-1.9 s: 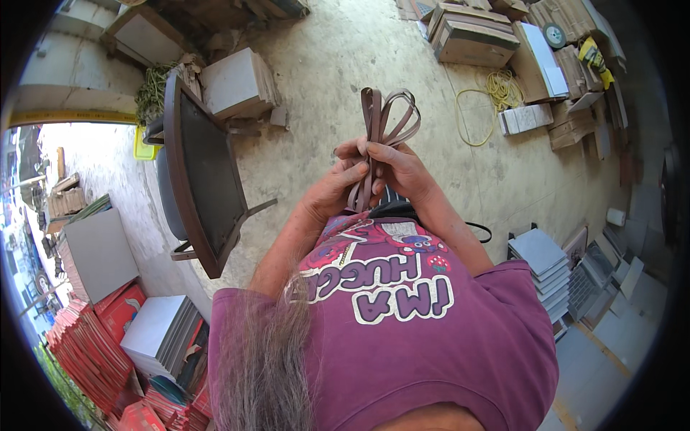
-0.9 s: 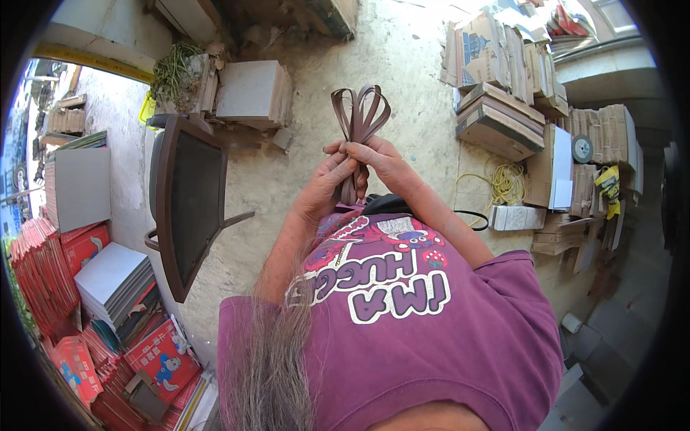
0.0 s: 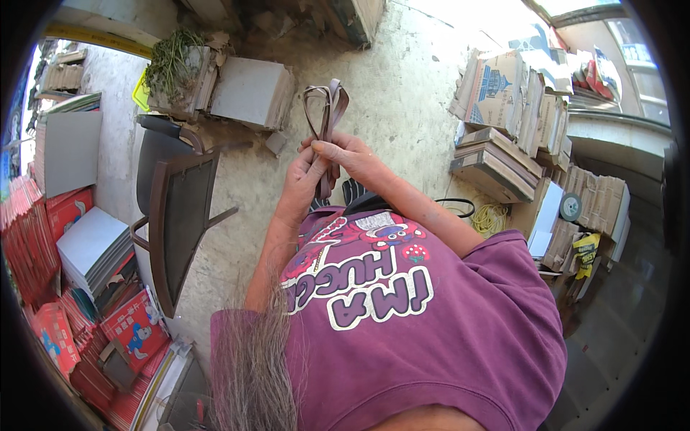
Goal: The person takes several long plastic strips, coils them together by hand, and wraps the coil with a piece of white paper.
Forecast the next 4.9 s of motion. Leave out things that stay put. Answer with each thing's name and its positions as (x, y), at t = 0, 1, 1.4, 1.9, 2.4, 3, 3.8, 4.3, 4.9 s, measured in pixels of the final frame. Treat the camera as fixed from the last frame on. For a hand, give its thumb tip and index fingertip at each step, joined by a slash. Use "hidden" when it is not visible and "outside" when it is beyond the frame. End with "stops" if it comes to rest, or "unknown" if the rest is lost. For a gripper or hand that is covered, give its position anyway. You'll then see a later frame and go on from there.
bundle of brown plastic strips: (326, 129) (374, 102) (380, 102) (362, 103) (363, 109) (391, 93) (368, 95) (299, 68) (272, 54)
left hand: (325, 152)/(334, 155) (378, 123)/(382, 132) (383, 122)/(387, 127) (371, 121)/(373, 124) (370, 124)/(372, 127) (398, 107)/(399, 112) (375, 104)/(379, 109) (306, 75)/(315, 80) (279, 56)/(286, 61)
right hand: (319, 143)/(309, 147) (370, 111)/(355, 124) (374, 110)/(366, 123) (414, 147)/(407, 148) (411, 170)/(396, 174) (424, 176)/(422, 180) (434, 154)/(431, 158) (404, 104)/(401, 109) (365, 68)/(365, 73)

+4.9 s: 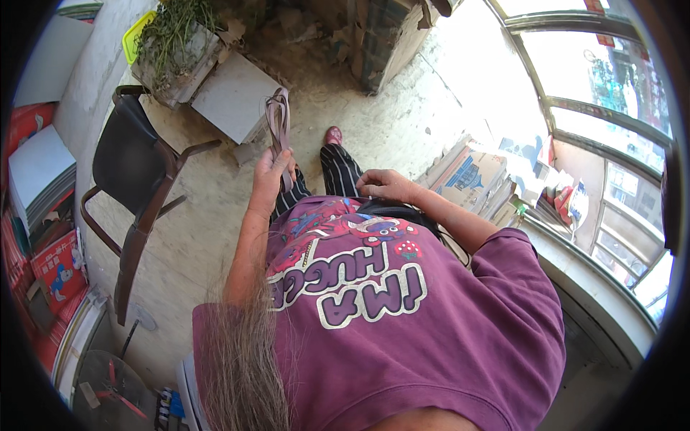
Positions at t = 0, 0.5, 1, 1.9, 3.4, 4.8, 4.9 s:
bundle of brown plastic strips: (280, 138) (312, 128) (310, 110) (422, 133) hidden (232, 112) (233, 119)
thin white wrapping sheet: hidden hidden hidden hidden (326, 18) (246, 83) (252, 87)
left hand: (287, 150)/(291, 153) (321, 136)/(324, 141) (316, 119)/(321, 124) (414, 151)/(425, 152) unknown
right hand: (363, 189)/(360, 189) (374, 151)/(369, 150) (351, 114)/(349, 116) (326, 37)/(326, 35) (332, 24)/(334, 22) (295, 115)/(276, 109) (298, 130)/(276, 123)

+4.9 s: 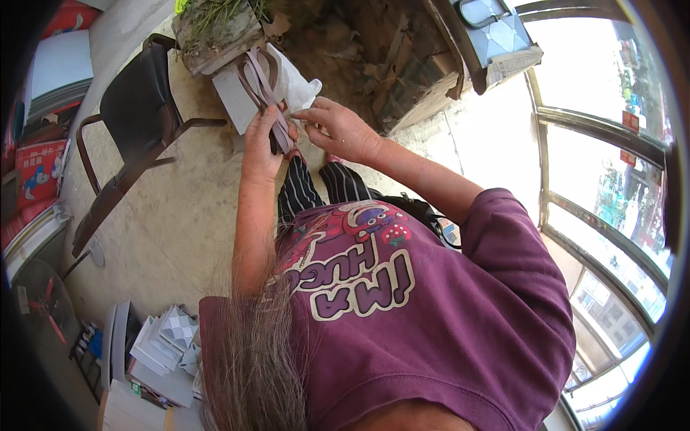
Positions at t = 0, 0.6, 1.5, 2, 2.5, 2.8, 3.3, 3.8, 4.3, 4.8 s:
bundle of brown plastic strips: (268, 99) (223, 134) (191, 155) (171, 185) (188, 182) (185, 174) (208, 171) (248, 162) (245, 162) (249, 173)
thin white wrapping sheet: (293, 82) (259, 107) (248, 140) (234, 200) (262, 199) (263, 194) (294, 165) (294, 198) (297, 181) (303, 200)
left hand: (270, 106)/(282, 106) (233, 142)/(244, 138) (210, 165)/(205, 149) (203, 210)/(187, 174) (214, 209)/(203, 180) (209, 192)/(200, 173) (231, 178)/(230, 176) (274, 168)/(269, 163) (271, 170)/(266, 168) (271, 180)/(268, 181)
right hand: (312, 129)/(299, 117) (282, 167)/(271, 150) (256, 211)/(240, 217) (260, 150)/(244, 115) (279, 153)/(263, 150) (281, 161)/(273, 158) (279, 148)/(285, 143) (285, 175)/(288, 162) stops

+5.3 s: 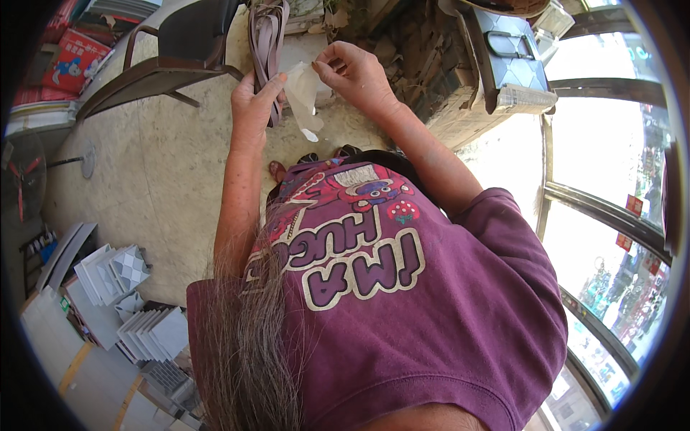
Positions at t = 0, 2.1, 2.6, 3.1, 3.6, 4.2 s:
bundle of brown plastic strips: (267, 60) (144, 177) (164, 227) (174, 234) (177, 238) (184, 245)
thin white wrapping sheet: (302, 97) (191, 194) (169, 240) (161, 257) (154, 257) (159, 262)
left hand: (282, 73)/(280, 77) (176, 200)/(177, 201) (152, 240)/(153, 238) (158, 253)/(156, 254) (166, 259)/(162, 263) (180, 265)/(175, 267)
right hand: (319, 67)/(323, 64) (132, 178)/(129, 169) (172, 228)/(173, 220) (180, 229)/(180, 221) (181, 242)/(186, 237) (180, 255)/(184, 252)

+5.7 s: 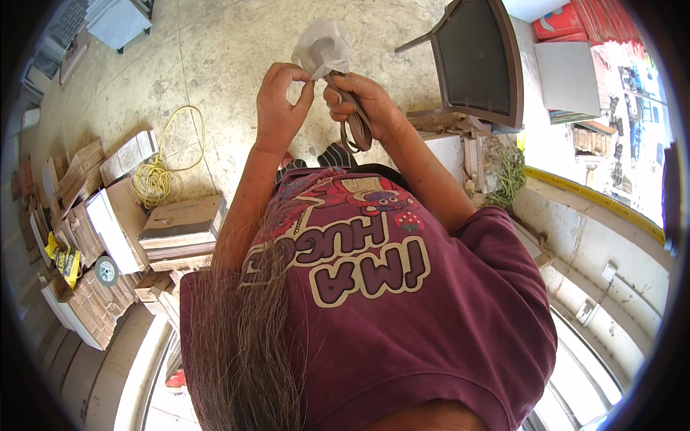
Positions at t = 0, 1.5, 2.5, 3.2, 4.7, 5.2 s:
bundle of brown plastic strips: (345, 101) (303, 96) (310, 120) (292, 109) (317, 82) (319, 77)
thin white wrapping sheet: (322, 48) (299, 57) (313, 62) (278, 59) (295, 52) (298, 51)
left hand: (309, 84)/(306, 78) (302, 83)/(314, 84) (305, 92)/(316, 100) (281, 86)/(295, 84) (304, 98)/(301, 97) (315, 111)/(306, 92)
right hand: (340, 77)/(331, 82) (306, 114)/(318, 71) (310, 98)/(306, 92) (297, 112)/(296, 92) (320, 92)/(327, 58) (326, 90)/(325, 60)

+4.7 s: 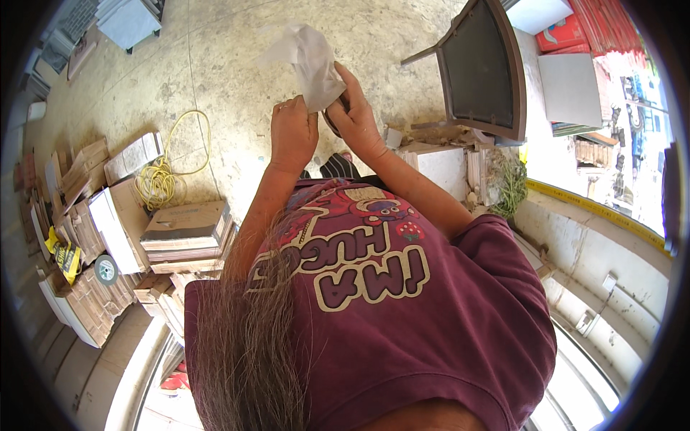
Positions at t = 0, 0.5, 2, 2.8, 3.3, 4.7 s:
bundle of brown plastic strips: (328, 93) (330, 88) (284, 101) (277, 99) (257, 100) outside
thin white wrapping sheet: (307, 62) (310, 61) (249, 62) (246, 72) (224, 76) (225, 30)
left hand: (314, 108)/(311, 106) (325, 120)/(317, 102) (277, 80)/(293, 77) (212, 73)/(240, 58) (180, 76)/(197, 62) (245, 12)/outside
right hand: (330, 102)/(338, 69) (336, 101)/(336, 71) (303, 104)/(299, 103) (292, 98)/(284, 81) (275, 101)/(268, 89) outside

